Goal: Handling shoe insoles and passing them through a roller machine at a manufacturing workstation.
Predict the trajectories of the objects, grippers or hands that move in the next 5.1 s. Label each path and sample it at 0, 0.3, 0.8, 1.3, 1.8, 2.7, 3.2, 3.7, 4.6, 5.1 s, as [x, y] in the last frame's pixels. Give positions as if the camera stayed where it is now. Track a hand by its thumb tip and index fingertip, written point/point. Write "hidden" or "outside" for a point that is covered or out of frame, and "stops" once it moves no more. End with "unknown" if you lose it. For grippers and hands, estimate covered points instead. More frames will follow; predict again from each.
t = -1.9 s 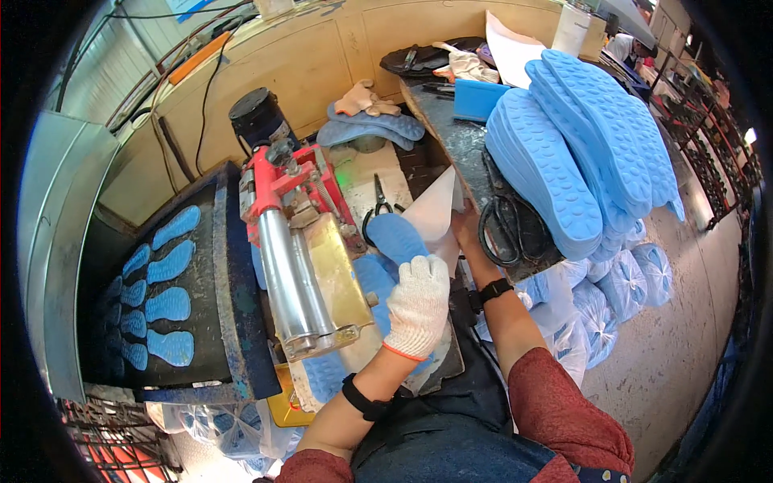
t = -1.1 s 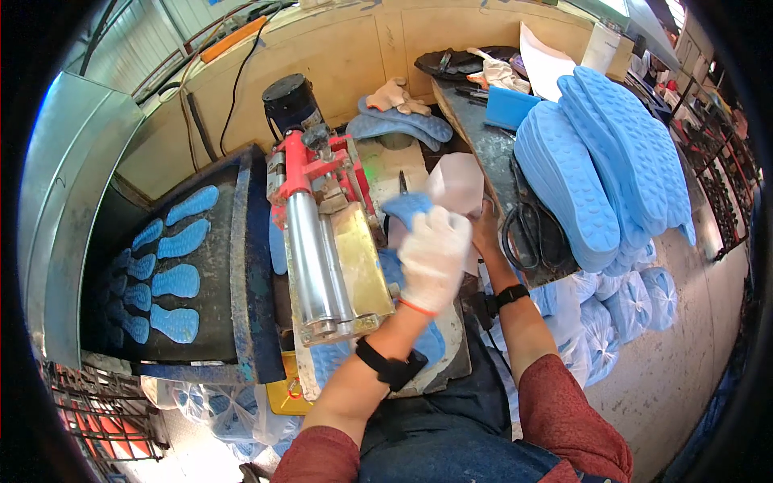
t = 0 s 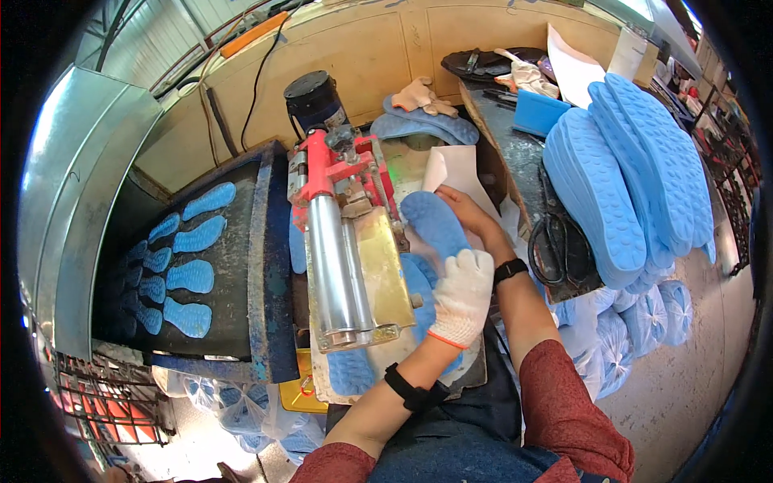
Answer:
pale pink paper sheet: [457, 181] [454, 178] [438, 191] stops
blue insole: [440, 229] [433, 225] [424, 221] [426, 256] stops
blue insole: [420, 292] [420, 292] [420, 292] [421, 338] [444, 328] [313, 300] [231, 336] [246, 312] stops
blue insole: hidden hidden hidden hidden hidden [448, 314] [375, 274] [427, 222] [309, 384] [225, 274]
left hand: [473, 273]/[475, 264] [469, 272]/[471, 261] [462, 255]/[461, 245] [408, 401]/[408, 374] [288, 407]/[288, 394] [288, 291]/[314, 266] [212, 324]/[230, 306] [226, 334]/[229, 317] [273, 351]/[294, 323] [214, 256]/[214, 253]
right hand: [432, 199]/[426, 198] [426, 191]/[416, 178] [437, 199]/[429, 186] [432, 305]/[438, 286] [449, 305]/[452, 281] [439, 309]/[436, 305] [377, 306]/[377, 293] [467, 240]/[440, 213] [452, 299]/[452, 283] [449, 310]/[444, 291]

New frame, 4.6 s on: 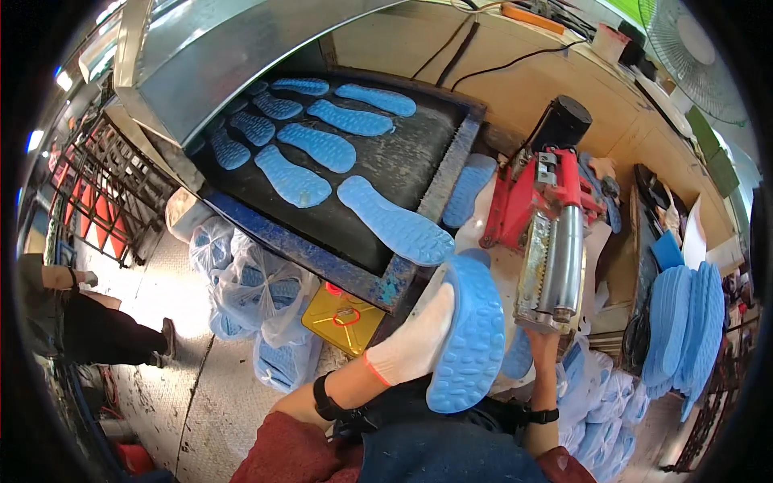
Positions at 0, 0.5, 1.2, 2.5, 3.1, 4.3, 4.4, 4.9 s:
blue insole: [469, 332] [399, 177] [395, 168] stops
blue insole: [517, 356] [524, 360] [561, 256] [450, 152] [425, 143] stops
blue insole: [458, 315] [458, 315] [458, 315] [607, 277] [531, 257] [449, 123] stops
left hand: [466, 287]/[483, 273] [400, 155]/[389, 150] [526, 209]/[524, 182] [448, 118]/[441, 118] [496, 229]/[501, 216] [461, 102]/[453, 104] [494, 136]/[489, 125] [487, 214]/[488, 200]
right hand: [526, 326]/[533, 314] [539, 333]/[541, 317] [601, 324]/[605, 311] [603, 307]/[608, 286] [555, 321]/[560, 307] [490, 328]/[501, 311] [495, 328]/[504, 312] [501, 320]/[506, 314]

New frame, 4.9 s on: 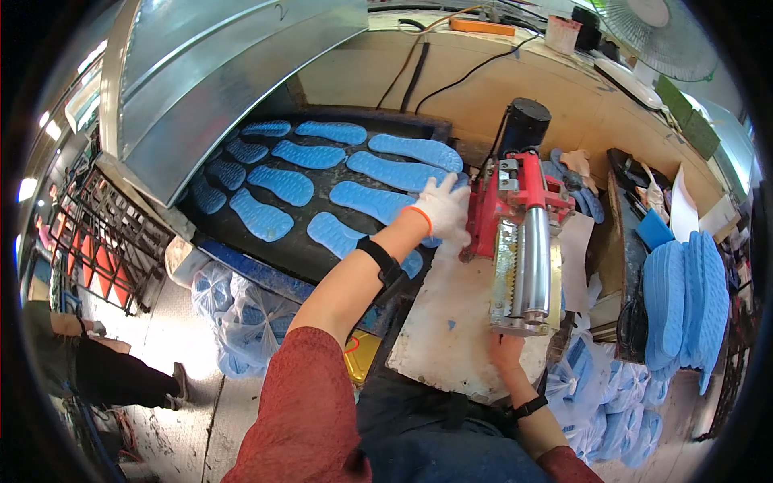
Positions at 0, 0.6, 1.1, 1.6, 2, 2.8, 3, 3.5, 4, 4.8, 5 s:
left hand: [459, 230]/[459, 216] [415, 270]/[427, 241] [459, 242]/[461, 220] [460, 185]/[457, 179] [447, 181]/[451, 177] [466, 300]/[460, 277] stops

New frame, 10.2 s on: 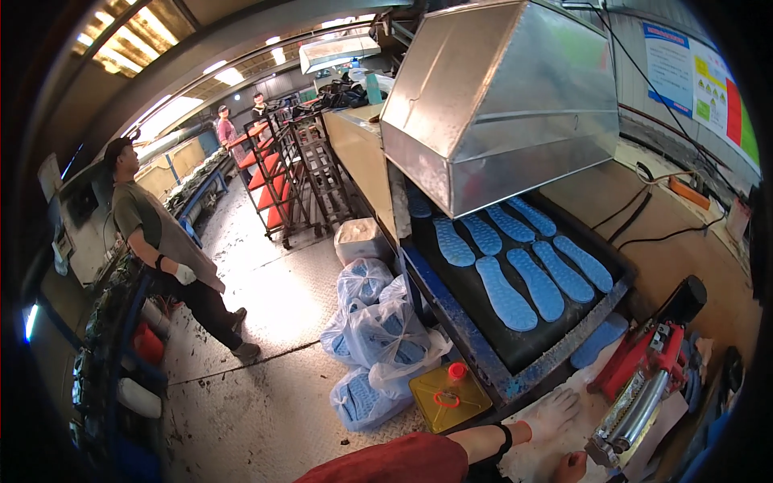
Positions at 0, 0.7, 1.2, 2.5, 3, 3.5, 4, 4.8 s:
left hand: [569, 420]/[579, 402] [438, 411]/[434, 385] [408, 412]/[410, 395] [380, 453]/[380, 448] [381, 455]/[377, 451] [378, 460]/[373, 452] [381, 459]/[374, 454] [375, 455]/[372, 452]
right hand: [567, 454]/[569, 455] outside outside [535, 420]/[537, 420] [534, 423]/[537, 420] stops

